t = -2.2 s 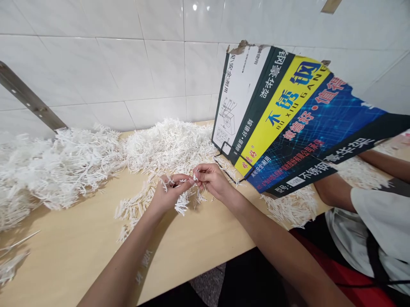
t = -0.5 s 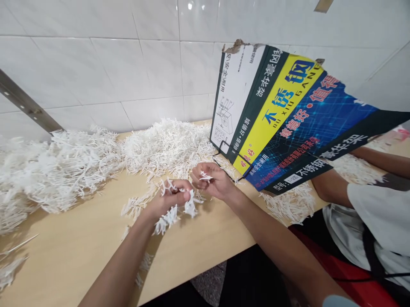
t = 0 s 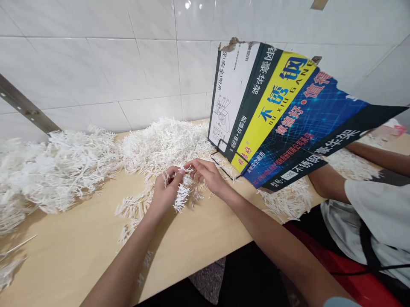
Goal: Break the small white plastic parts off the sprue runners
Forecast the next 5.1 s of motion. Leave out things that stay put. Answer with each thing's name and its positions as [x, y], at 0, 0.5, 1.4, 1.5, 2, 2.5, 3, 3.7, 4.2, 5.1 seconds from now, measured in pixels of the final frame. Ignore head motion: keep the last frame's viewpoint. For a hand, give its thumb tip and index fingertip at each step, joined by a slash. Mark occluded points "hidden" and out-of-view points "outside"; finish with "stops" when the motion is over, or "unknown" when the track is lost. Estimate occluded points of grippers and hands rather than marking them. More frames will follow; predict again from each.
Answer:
white plastic branched sprue: [179, 182] [174, 192] [177, 187] [177, 187] [174, 189] [171, 180] [178, 177] [182, 194] [177, 179] [183, 186]
left hand: [185, 169]/[183, 180] [186, 176]/[182, 184] [193, 182]/[185, 182] [193, 184]/[185, 185] [190, 181]/[185, 186] [177, 166]/[178, 175] [185, 170]/[180, 181] [193, 195]/[186, 201] [185, 172]/[178, 181] [193, 186]/[190, 189]
right hand: [191, 163]/[184, 169] [197, 167]/[199, 176] [187, 173]/[195, 182] [188, 176]/[196, 185] [191, 165]/[194, 175] [194, 168]/[188, 165] [187, 171]/[187, 176] [196, 173]/[200, 184] [184, 174]/[193, 183] [191, 171]/[203, 179]

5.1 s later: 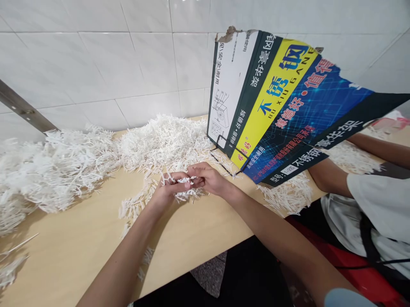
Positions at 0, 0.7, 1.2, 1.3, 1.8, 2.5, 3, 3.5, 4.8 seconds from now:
white plastic branched sprue: [182, 183] [175, 173] [182, 182] [181, 186] [174, 174] [178, 174] [176, 178] [167, 174] hidden
left hand: [193, 183]/[189, 186] [183, 166]/[181, 170] [189, 178]/[181, 189] [189, 185]/[183, 195] [180, 167]/[170, 181] [188, 170]/[176, 176] [181, 171]/[175, 178] [178, 163]/[169, 173] [190, 176]/[182, 155]
right hand: [189, 168]/[202, 175] [181, 172]/[188, 174] [190, 172]/[194, 180] [192, 177]/[196, 185] [186, 163]/[189, 168] [186, 168]/[191, 178] [186, 170]/[194, 179] [187, 162]/[183, 168] [187, 167]/[179, 165]

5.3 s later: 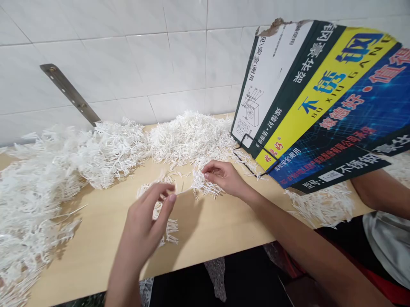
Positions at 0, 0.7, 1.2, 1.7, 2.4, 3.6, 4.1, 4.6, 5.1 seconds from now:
white plastic branched sprue: hidden [161, 250] [174, 237] [178, 226] [179, 230] [186, 229] [186, 227] [184, 224] [191, 226]
left hand: [176, 197]/[177, 190] [144, 206]/[149, 198] [181, 219]/[182, 216] [186, 210]/[191, 204] [186, 213]/[192, 207] [195, 210]/[199, 221] [199, 207]/[201, 220] [196, 207]/[194, 221] [203, 206]/[205, 213]
right hand: [204, 175]/[204, 174] outside [229, 245]/[217, 242] [201, 203]/[194, 206] [223, 165]/[219, 177] [219, 163]/[212, 167] [197, 198]/[199, 205] [209, 174]/[202, 165] [205, 182]/[204, 194]

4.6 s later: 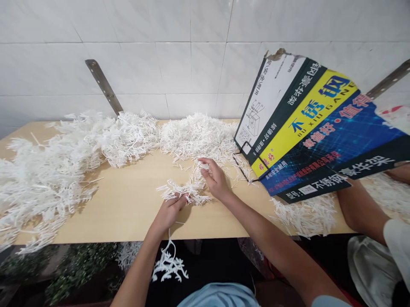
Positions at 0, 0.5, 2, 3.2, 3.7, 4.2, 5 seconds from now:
white plastic branched sprue: [177, 206] [182, 207] [184, 203] [184, 197] [188, 202] [184, 199] [182, 198]
left hand: [189, 194]/[185, 206] [195, 194]/[196, 201] [197, 189]/[195, 201] [194, 187]/[195, 196] [198, 192]/[194, 201] [195, 190]/[195, 200] [192, 187]/[188, 199]
right hand: [204, 169]/[200, 161] [200, 175]/[198, 186] [233, 155]/[227, 159] [199, 178]/[193, 171] [209, 168]/[208, 170] [195, 187]/[191, 188] [198, 179]/[194, 179]

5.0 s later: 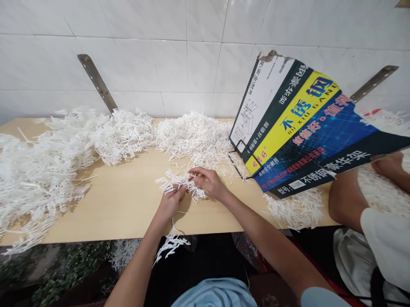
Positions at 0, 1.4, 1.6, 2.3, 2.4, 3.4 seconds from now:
white plastic branched sprue: [177, 195] hidden [175, 192] [168, 194] stops
right hand: [193, 176]/[189, 176] [201, 172]/[191, 163] [192, 178]/[189, 175] [200, 169]/[194, 163] [201, 174]/[190, 164] [196, 185]/[191, 185]

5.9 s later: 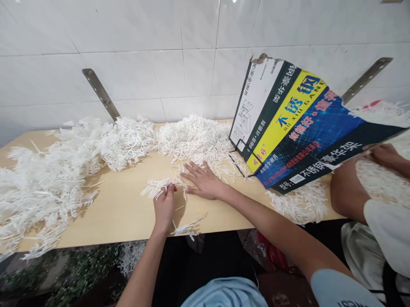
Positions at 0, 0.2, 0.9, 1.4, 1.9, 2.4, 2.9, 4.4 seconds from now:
white plastic branched sprue: [165, 198] [168, 195] [175, 196] [180, 194] [180, 194] [180, 196] [182, 200] [182, 196]
left hand: [173, 184]/[178, 192] [176, 184]/[179, 193] [184, 184]/[187, 193] [183, 184]/[186, 196] [185, 185]/[186, 199] [184, 185]/[187, 198] [187, 190]/[190, 203] [185, 188]/[186, 201]
right hand: [186, 190]/[181, 172] [187, 172]/[185, 160] [182, 174]/[183, 180] [185, 167]/[181, 166] [189, 166]/[191, 176] [182, 174]/[182, 181] [189, 166]/[184, 159] [185, 176]/[191, 181]

